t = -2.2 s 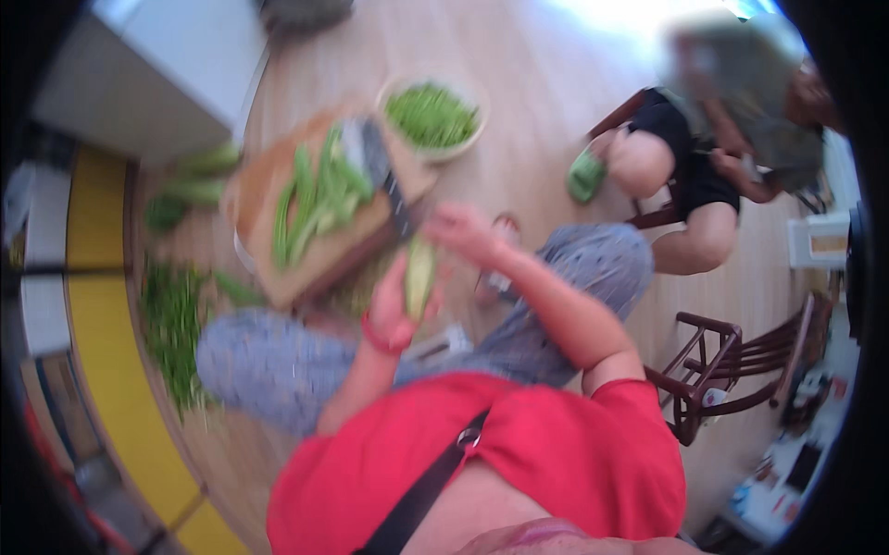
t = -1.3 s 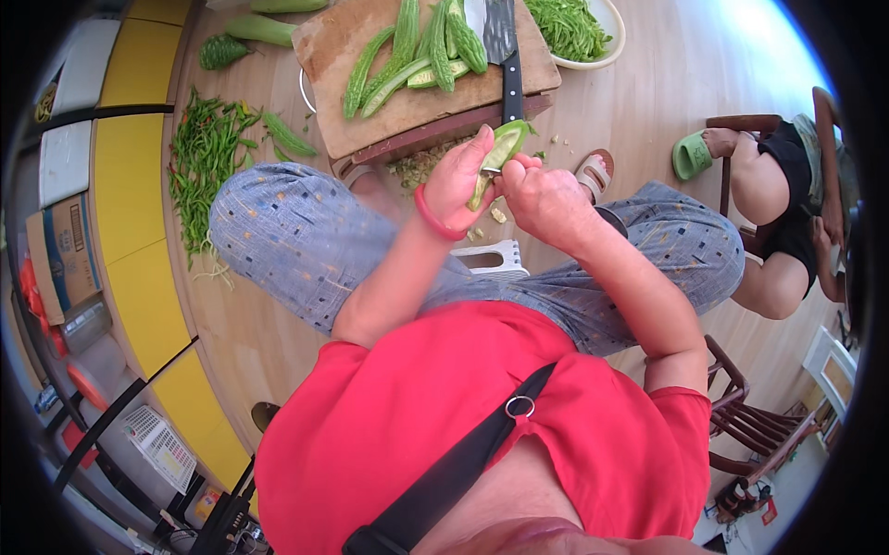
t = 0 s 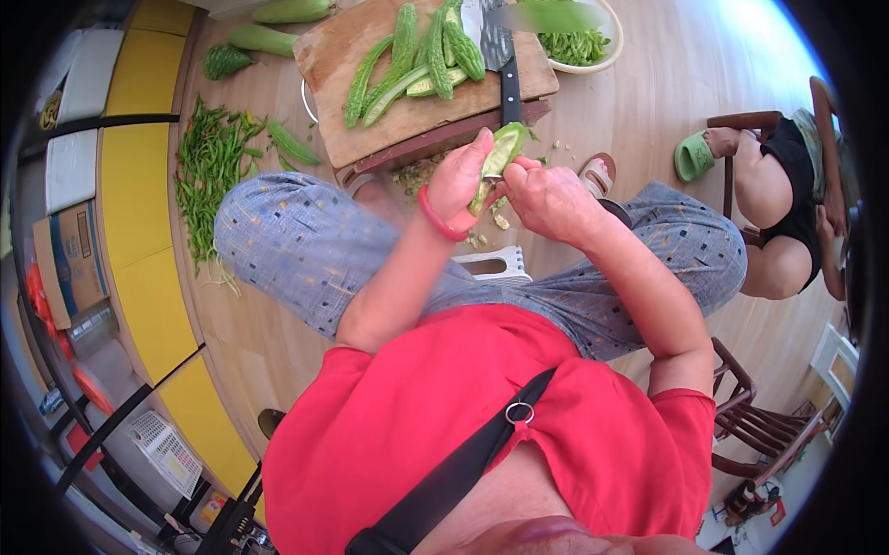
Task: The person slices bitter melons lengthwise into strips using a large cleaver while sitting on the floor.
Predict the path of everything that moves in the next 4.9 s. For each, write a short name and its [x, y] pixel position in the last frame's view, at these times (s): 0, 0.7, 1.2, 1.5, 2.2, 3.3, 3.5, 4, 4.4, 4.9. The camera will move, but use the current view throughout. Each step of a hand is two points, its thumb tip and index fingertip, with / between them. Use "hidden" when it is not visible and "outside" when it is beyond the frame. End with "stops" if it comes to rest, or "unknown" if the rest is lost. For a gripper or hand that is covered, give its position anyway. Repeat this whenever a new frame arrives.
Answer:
hollowed bitter melon half: [496, 164] [484, 157] [487, 160] [487, 161] [493, 166] [497, 161] [494, 169] [454, 135] [470, 167] [398, 139]
metal spoon: [495, 176] hidden hidden hidden hidden [492, 181] [492, 185] [534, 219] [547, 192] [478, 154]
left hand: [486, 132]/[522, 147] [466, 127]/[500, 139] [477, 130]/[500, 141] [477, 130]/[501, 141] [487, 136]/[507, 146] [488, 135]/[518, 153] [487, 139]/[518, 157] [428, 112]/[465, 100] [453, 146]/[458, 153] [400, 147]/[403, 144]
right hand: [519, 189]/[521, 186] [498, 189]/[506, 189] [502, 194]/[512, 191] [502, 194]/[513, 188] [507, 194]/[516, 188] [507, 193]/[521, 189] [509, 200]/[522, 195] [493, 177]/[500, 182] [506, 167]/[520, 169] [450, 135]/[458, 131]

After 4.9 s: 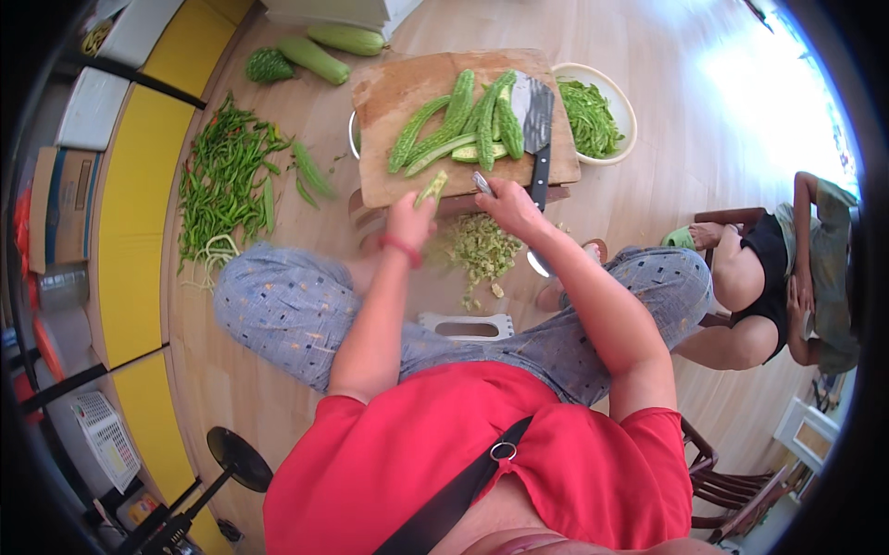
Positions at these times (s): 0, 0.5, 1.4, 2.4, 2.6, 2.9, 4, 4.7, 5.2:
hollowed bitter melon half: [429, 191] [446, 180] [453, 182] [436, 183] [434, 179] [460, 185] [465, 196] [475, 221] [469, 200]
metal spoon: [508, 222] [475, 160] [463, 174] [464, 117] [438, 135] stops
black-handled cleaver: [539, 132] [539, 132] [539, 132] [539, 132] [539, 132] [543, 131] [526, 255] [521, 252] [517, 266]
left hand: [431, 200]/[432, 197] [441, 188]/[433, 181] [444, 189]/[444, 186] [434, 182]/[437, 175] [438, 183]/[436, 169] [462, 189]/[464, 178] [468, 205]/[468, 194] [476, 220]/[485, 220] [464, 206]/[467, 203]
right hand: [482, 199]/[486, 197] [487, 169]/[493, 172] [477, 190]/[483, 189] [460, 92]/[460, 85] [522, 131]/[533, 111] [542, 170]/[563, 161] [572, 306]/[569, 274] [542, 315]/[546, 292] [557, 325]/[558, 292]

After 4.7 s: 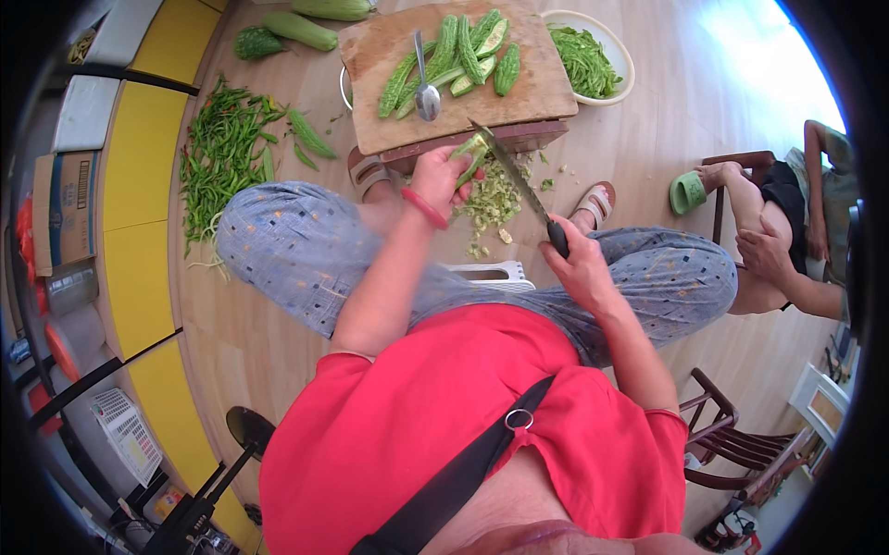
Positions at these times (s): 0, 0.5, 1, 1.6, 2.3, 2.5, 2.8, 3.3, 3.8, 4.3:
hollowed bitter melon half: [468, 157] [462, 139] [457, 134] [451, 147] [474, 145] [473, 146] [478, 163] [493, 161] [501, 157] [483, 158]
black-handled cleaver: [517, 182] [514, 197] [507, 193] [501, 202] [510, 186] [503, 182] [514, 179] [561, 165] [524, 183] [572, 163]
left hand: [469, 155]/[478, 155] [457, 144]/[460, 142] [457, 143]/[454, 136] [454, 151]/[452, 153] [475, 159]/[479, 154] [469, 162]/[470, 147] [474, 173]/[476, 158] [494, 168]/[494, 159] [489, 173]/[492, 160] [492, 160]/[492, 148]
right hand: [546, 246]/[548, 222] [563, 257]/[560, 221] [522, 254]/[527, 233] [535, 258]/[537, 228] [541, 248]/[548, 213] [537, 248]/[543, 212] [528, 241]/[534, 216] [562, 234]/[570, 213] [539, 249]/[546, 223] [562, 211]/[565, 215]

